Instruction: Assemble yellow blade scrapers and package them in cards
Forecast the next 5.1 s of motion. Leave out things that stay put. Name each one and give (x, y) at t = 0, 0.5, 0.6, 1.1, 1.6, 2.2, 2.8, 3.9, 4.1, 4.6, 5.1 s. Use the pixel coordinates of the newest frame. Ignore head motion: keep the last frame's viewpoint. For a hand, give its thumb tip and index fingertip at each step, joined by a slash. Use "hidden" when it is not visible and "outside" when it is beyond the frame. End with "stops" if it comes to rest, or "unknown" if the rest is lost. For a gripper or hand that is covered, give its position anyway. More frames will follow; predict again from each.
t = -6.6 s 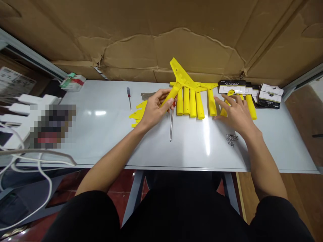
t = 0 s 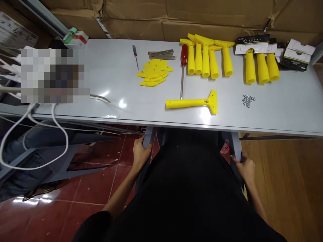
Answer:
yellow scraper handle: (194, 103) (194, 103) (194, 103) (194, 103) (194, 103) (194, 103) (194, 103) (196, 78) (196, 75) (198, 76) (200, 75)
metal scraper blade: hidden hidden hidden (166, 52) (204, 48) (211, 59) (221, 64) (222, 72) (225, 72) (225, 68) (227, 69)
right hand: (231, 156)/(239, 151) (220, 146)/(219, 146) (206, 151)/(205, 152) (223, 148)/(222, 149) (221, 47)/(222, 35) (226, 63)/(225, 68) (226, 61)/(228, 67) (221, 66)/(222, 65) (223, 65)/(223, 67) (226, 57)/(227, 65) (227, 60)/(224, 64)

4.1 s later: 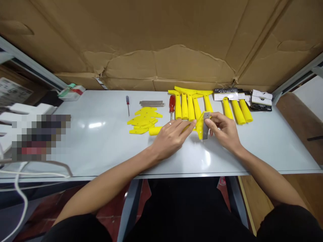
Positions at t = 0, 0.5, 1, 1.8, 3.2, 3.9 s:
yellow scraper handle: (182, 128) (184, 131) (185, 132) (180, 122) (146, 90) (130, 87)
metal scraper blade: (206, 126) (206, 124) (207, 125) (199, 114) (160, 80) (144, 73)
left hand: (187, 131)/(197, 123) (186, 131)/(203, 124) (186, 131)/(208, 123) (180, 124)/(199, 115) (147, 96)/(157, 80) (139, 91)/(145, 76)
right hand: (203, 123)/(205, 120) (204, 120)/(207, 118) (206, 120)/(205, 118) (200, 129)/(199, 129) (187, 147)/(178, 145) (149, 124)/(148, 125)

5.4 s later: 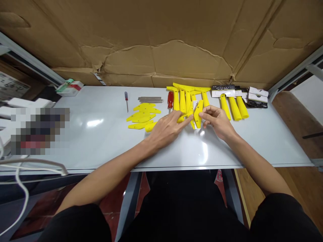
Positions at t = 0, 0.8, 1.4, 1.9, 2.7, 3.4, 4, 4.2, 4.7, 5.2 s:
yellow scraper handle: (179, 120) (177, 121) (177, 122) (175, 122) (175, 125) (170, 119) (160, 107) (163, 114) (163, 115) (167, 125)
metal scraper blade: (195, 108) (197, 114) (198, 119) (195, 121) (196, 120) (190, 113) (179, 97) (187, 110) (193, 120) (199, 131)
yellow blade cover plate: (198, 114) (196, 116) (193, 118) (191, 121) (191, 121) (185, 113) (173, 98) (182, 108) (189, 116) (195, 132)
left hand: (177, 122)/(191, 117) (181, 123)/(189, 116) (184, 123)/(188, 114) (188, 121)/(184, 119) (188, 122)/(183, 123) (184, 116)/(178, 116) (172, 106)/(169, 103) (180, 117)/(177, 111) (182, 120)/(183, 119) (187, 133)/(187, 131)
right hand: (198, 117)/(202, 114) (196, 117)/(199, 117) (193, 120)/(196, 116) (194, 120)/(194, 119) (192, 123)/(193, 122) (195, 117)/(192, 127) (217, 120)/(218, 119) (228, 133)/(227, 128) (226, 134)/(227, 132) (207, 126)/(207, 123)

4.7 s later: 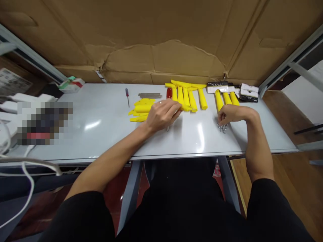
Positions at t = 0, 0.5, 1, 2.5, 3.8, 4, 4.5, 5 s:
yellow scraper handle: (163, 108) (166, 115) (170, 110) (178, 123) (175, 122) (176, 122) (174, 120) (171, 122)
metal scraper blade: (190, 111) (195, 121) (189, 106) (198, 119) (194, 118) (195, 118) (192, 114) (190, 115)
yellow blade cover plate: (186, 108) (191, 121) (184, 106) (193, 119) (190, 118) (190, 118) (188, 115) (185, 116)
small metal screw: hidden (200, 113) (194, 111) (192, 115) (189, 115) (189, 115) (186, 112) (184, 113)
left hand: (180, 112)/(180, 111) (184, 122)/(184, 121) (186, 109)/(180, 111) (190, 121)/(188, 122) (188, 120)/(186, 121) (189, 120)/(186, 119) (188, 119)/(185, 112) (186, 119)/(183, 113)
right hand: (220, 125)/(221, 124) (202, 115)/(202, 114) (196, 111)/(194, 110) (192, 114)/(191, 116) (191, 119)/(192, 116) (191, 118)/(193, 116) (205, 109)/(206, 113) (217, 124)/(218, 125)

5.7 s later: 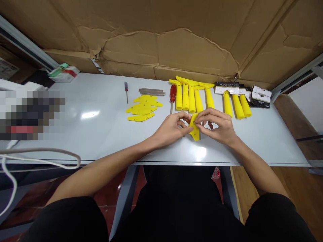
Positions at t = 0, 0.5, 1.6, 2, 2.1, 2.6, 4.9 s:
yellow scraper handle: (178, 131) (177, 132) (178, 132) (179, 133) (180, 133) (181, 136) (163, 111)
metal scraper blade: (200, 130) hidden (200, 131) (199, 131) (201, 131) (202, 134) (195, 116)
yellow blade cover plate: (195, 128) (194, 129) (195, 129) (195, 129) (196, 129) (197, 133) (190, 117)
red-handled screwdriver: (172, 103) (172, 103) (172, 103) (172, 103) (172, 103) (172, 103) (243, 49)
left hand: (194, 128)/(193, 123) (193, 130)/(192, 125) (195, 130)/(193, 125) (196, 131)/(194, 125) (197, 131)/(195, 125) (202, 128)/(196, 127) (184, 122)/(186, 119)
right hand: (198, 127)/(195, 125) (196, 125)/(194, 123) (196, 125)/(194, 123) (195, 128)/(197, 121) (195, 129)/(198, 121) (198, 130)/(196, 122) (253, 3)/outside

